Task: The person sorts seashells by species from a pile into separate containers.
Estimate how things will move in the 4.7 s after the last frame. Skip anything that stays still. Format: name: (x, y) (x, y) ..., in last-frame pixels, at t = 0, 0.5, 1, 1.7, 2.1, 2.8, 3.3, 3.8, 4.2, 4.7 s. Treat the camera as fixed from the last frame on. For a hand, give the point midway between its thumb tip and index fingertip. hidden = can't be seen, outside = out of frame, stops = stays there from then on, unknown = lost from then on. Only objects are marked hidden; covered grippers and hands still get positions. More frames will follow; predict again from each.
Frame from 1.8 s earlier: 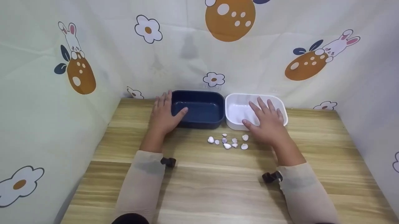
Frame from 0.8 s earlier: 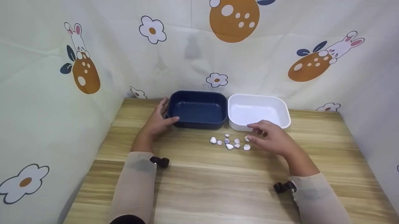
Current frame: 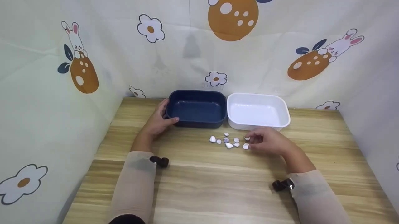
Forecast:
round white seashell: (246, 146) (246, 146) (247, 146) (244, 144) (236, 136) (215, 112) (205, 108) hidden hidden hidden
right hand: (245, 145) (244, 149) (244, 149) (241, 148) (234, 140) (212, 115) (203, 111) (202, 111) (213, 117) (231, 126)

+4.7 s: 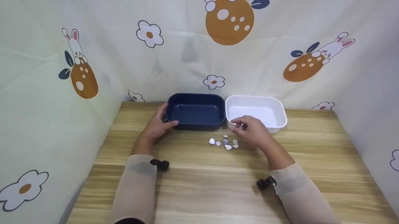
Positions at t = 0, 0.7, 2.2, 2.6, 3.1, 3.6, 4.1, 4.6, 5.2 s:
white ridged seashell: (245, 138) (245, 138) (245, 141) (245, 140) (244, 139) (232, 129) (218, 120) (210, 115) (215, 118)
right hand: (229, 128) (244, 137) (242, 145) (242, 144) (242, 143) (232, 133) (216, 123) (208, 119) (209, 120)

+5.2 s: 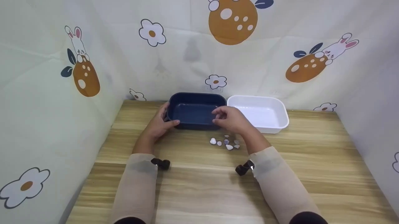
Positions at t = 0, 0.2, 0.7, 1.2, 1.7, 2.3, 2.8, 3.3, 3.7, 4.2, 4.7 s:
small white seashell: (237, 146) (237, 146) (237, 146) (237, 146) (237, 146) (236, 146) (236, 146) (239, 135) (251, 124) (263, 117) hidden
right hand: (211, 120) (214, 122) (226, 131) (233, 136) (234, 145) (234, 150) (234, 151) (238, 139) (248, 128) (260, 121) (259, 120)

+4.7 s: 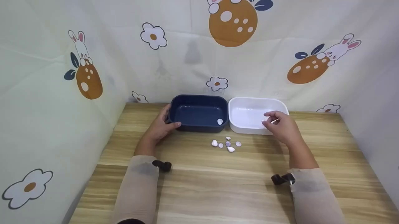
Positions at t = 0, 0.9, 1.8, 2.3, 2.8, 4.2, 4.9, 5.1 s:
small round pale seashell: (239, 144) (239, 144) (238, 144) (238, 145) (239, 146) (259, 124) (263, 119) (260, 118)
right hand: (261, 122) (240, 134) (236, 147) (236, 149) (237, 149) (254, 127) (258, 123) (257, 124)

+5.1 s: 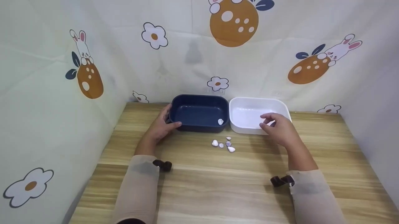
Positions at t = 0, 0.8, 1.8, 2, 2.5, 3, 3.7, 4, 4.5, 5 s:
small round pale seashell: (261, 118) (247, 110) stops
white teardrop-shaped seashell: (231, 149) (231, 149) (231, 149) (231, 149) (229, 150) (229, 151) (229, 144) (226, 136) (220, 118) (217, 114)
right hand: (258, 124) (237, 136) (229, 152) (228, 153) (227, 153) (226, 154) (226, 149) (224, 140) (216, 122) (214, 118)

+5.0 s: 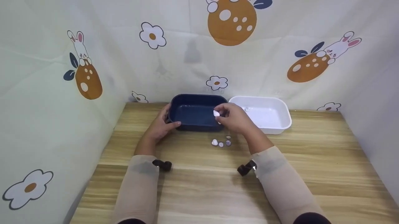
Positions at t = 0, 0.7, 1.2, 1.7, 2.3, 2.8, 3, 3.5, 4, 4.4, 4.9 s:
white teardrop-shaped seashell: (216, 113) (211, 124) stops
small purplish seashell: (228, 143) (228, 143) (228, 143) (228, 143) (228, 143) (229, 144) (228, 143) (229, 143) (230, 139) (240, 129) (256, 120)
right hand: (213, 117) (222, 128) (224, 136) (224, 145) (225, 147) (225, 147) (225, 147) (225, 147) (228, 143) (237, 132) (252, 122)

